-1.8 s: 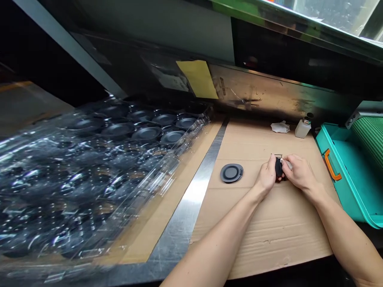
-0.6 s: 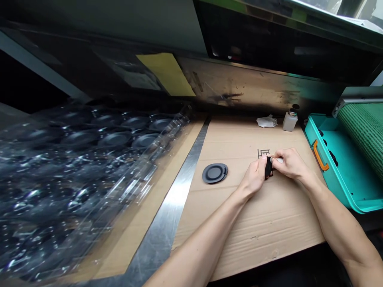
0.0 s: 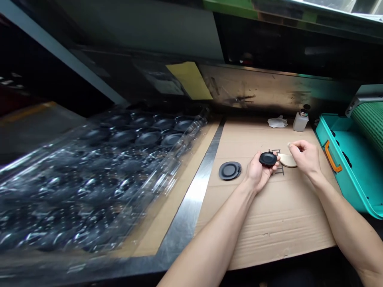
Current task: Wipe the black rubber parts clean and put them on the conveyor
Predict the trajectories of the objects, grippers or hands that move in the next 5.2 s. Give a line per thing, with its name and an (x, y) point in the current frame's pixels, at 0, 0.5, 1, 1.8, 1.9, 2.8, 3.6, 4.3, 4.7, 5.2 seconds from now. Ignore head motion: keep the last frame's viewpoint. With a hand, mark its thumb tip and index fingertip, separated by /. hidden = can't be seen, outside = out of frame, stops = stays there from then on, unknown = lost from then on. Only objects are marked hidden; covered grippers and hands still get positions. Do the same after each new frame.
round black rubber cap: (268, 159) (270, 159) (268, 156) (267, 155) (266, 153) (264, 154) (267, 153) (269, 156) (262, 154) (262, 154)
cream half-round sponge: (288, 160) (288, 160) (288, 160) (258, 159) (260, 155) (285, 146) (276, 145) (284, 143) (297, 147) (296, 146)
small white wiping cloth: (291, 146) (280, 156) (266, 162) (302, 173) stops
left hand: (261, 152)/(275, 154) (264, 151)/(274, 146) (261, 149)/(271, 148) (259, 149)/(269, 144) (257, 147)/(269, 144) (256, 147)/(266, 144) (260, 148)/(270, 144) (261, 150)/(272, 146) (254, 149)/(265, 145) (254, 148)/(267, 146)
right hand: (289, 145)/(288, 148) (275, 155)/(275, 155) (271, 164)/(267, 165) (263, 164)/(263, 154) (261, 164)/(261, 155) (281, 150)/(286, 141) (270, 155)/(274, 147) (280, 148)/(284, 141) (294, 147)/(301, 142) (293, 148)/(298, 145)

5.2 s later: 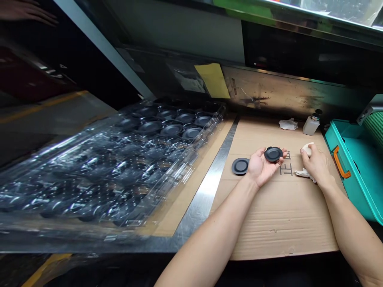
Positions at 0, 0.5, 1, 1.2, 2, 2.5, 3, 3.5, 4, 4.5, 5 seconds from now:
round black rubber cap: (274, 154) (283, 158) (266, 137) (258, 142) stops
round black rubber cap: hidden hidden outside outside outside (281, 154) (283, 155) (284, 153) (276, 152) (281, 158) (281, 158)
cream half-round sponge: (307, 149) (308, 149) (309, 148) (309, 150) (305, 147) (301, 145) (293, 148) (290, 145) (301, 147) stops
small white wiping cloth: (305, 174) (305, 174) (305, 174) (305, 174) (305, 174) (305, 174) (305, 174) (305, 174) (305, 174) (321, 126) (317, 116)
left hand: (267, 147)/(279, 146) (291, 164)/(280, 143) (270, 132)/(267, 140) (267, 134)/(258, 135) outside (286, 150)/(283, 148) (277, 146)/(290, 146) (278, 148)/(290, 145) (270, 144)/(282, 145) (275, 144)/(286, 147) (276, 146)/(286, 148)

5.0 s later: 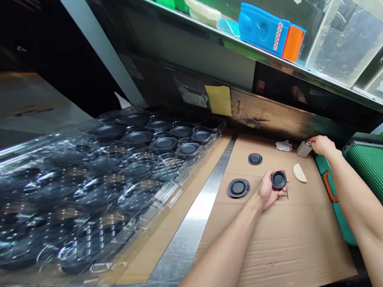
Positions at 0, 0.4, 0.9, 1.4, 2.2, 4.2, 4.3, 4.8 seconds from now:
round black rubber cap: (278, 180) (278, 178) (279, 181) (284, 190) (283, 188) (279, 183) (278, 181) (276, 178)
small white wiping cloth: (309, 142) (311, 141) (286, 177) (288, 180) (294, 185) (294, 188) (305, 183) (295, 190)
left hand: (275, 169)/(284, 171) (272, 166)/(284, 173) (272, 167)/(285, 178) (282, 170)/(288, 191) (283, 172)/(287, 185) (276, 167)/(280, 178) (273, 166)/(282, 177) (270, 168)/(284, 171)
right hand: (311, 144)/(309, 141) (312, 142)/(310, 142) (283, 176)/(281, 177) (286, 180)/(286, 185) (287, 181)/(286, 186) (287, 181)/(283, 182) (291, 178)/(288, 179) (287, 189)/(283, 192)

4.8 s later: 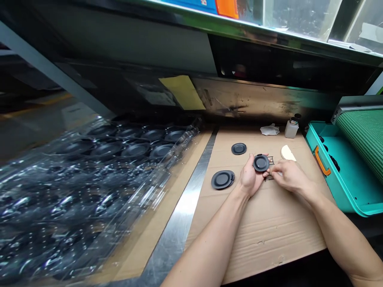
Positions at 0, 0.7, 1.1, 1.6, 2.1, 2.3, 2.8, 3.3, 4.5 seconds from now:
round black rubber cap: (261, 163) (264, 160) (261, 158) (258, 160) (264, 162) (265, 161) (263, 160) (254, 157) (249, 160)
cream half-round sponge: (288, 153) (259, 164) (270, 152) (270, 164) (266, 164) (265, 163) (265, 164) (283, 153) (275, 158)
small white wiping cloth: (271, 171) (301, 176) stops
left hand: (252, 153)/(267, 154) (255, 155)/(265, 152) (254, 154)/(264, 151) (253, 152)/(259, 148) (262, 156)/(267, 149) (260, 156)/(266, 150) (259, 155)/(264, 151) (244, 148)/(259, 151) (238, 152)/(250, 149)
right hand: (273, 171)/(270, 175) (263, 170)/(258, 163) (267, 168)/(264, 160) (270, 173)/(268, 155) (266, 162)/(270, 154) (266, 163)/(270, 157) (269, 163)/(269, 156) (283, 154)/(285, 146) (277, 157)/(276, 152)

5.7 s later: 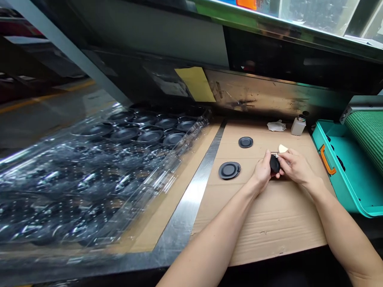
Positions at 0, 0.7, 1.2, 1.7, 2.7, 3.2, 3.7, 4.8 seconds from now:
round black rubber cap: (274, 164) (276, 169) (271, 162) (269, 164) (243, 141) stops
round black rubber cap: hidden hidden hidden hidden hidden (379, 135) (367, 128) (270, 158)
small white wiping cloth: (280, 158) (280, 163) (295, 157) (300, 180) (300, 180) hidden hidden (301, 140)
left hand: (269, 149)/(282, 162) (275, 153)/(282, 173) (264, 152)/(277, 157) (273, 147)/(270, 150) (241, 127)/(238, 135) (277, 128)/(266, 127) outside (264, 151)/(275, 148)
right hand: (280, 158)/(277, 162) (280, 162)/(282, 170) (291, 154)/(291, 163) (287, 155)/(289, 144) (284, 158)/(283, 153) (283, 159)/(283, 156) (284, 159)/(282, 156) (301, 143)/(299, 139)

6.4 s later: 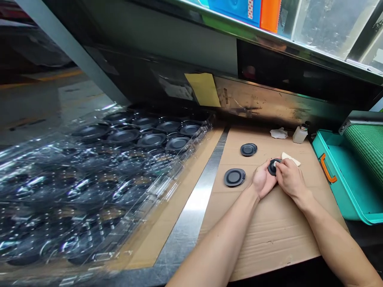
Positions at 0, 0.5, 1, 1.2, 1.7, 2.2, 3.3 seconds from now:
small white wiping cloth: (278, 164) (270, 169) (278, 163) (269, 174) (270, 162) (273, 161) (278, 163)
right hand: (276, 168)/(273, 169) (272, 173)/(268, 174) (275, 167)/(272, 168) (271, 174)/(268, 175) (270, 167)/(266, 168) (273, 164)/(271, 166) (280, 166)/(276, 163)

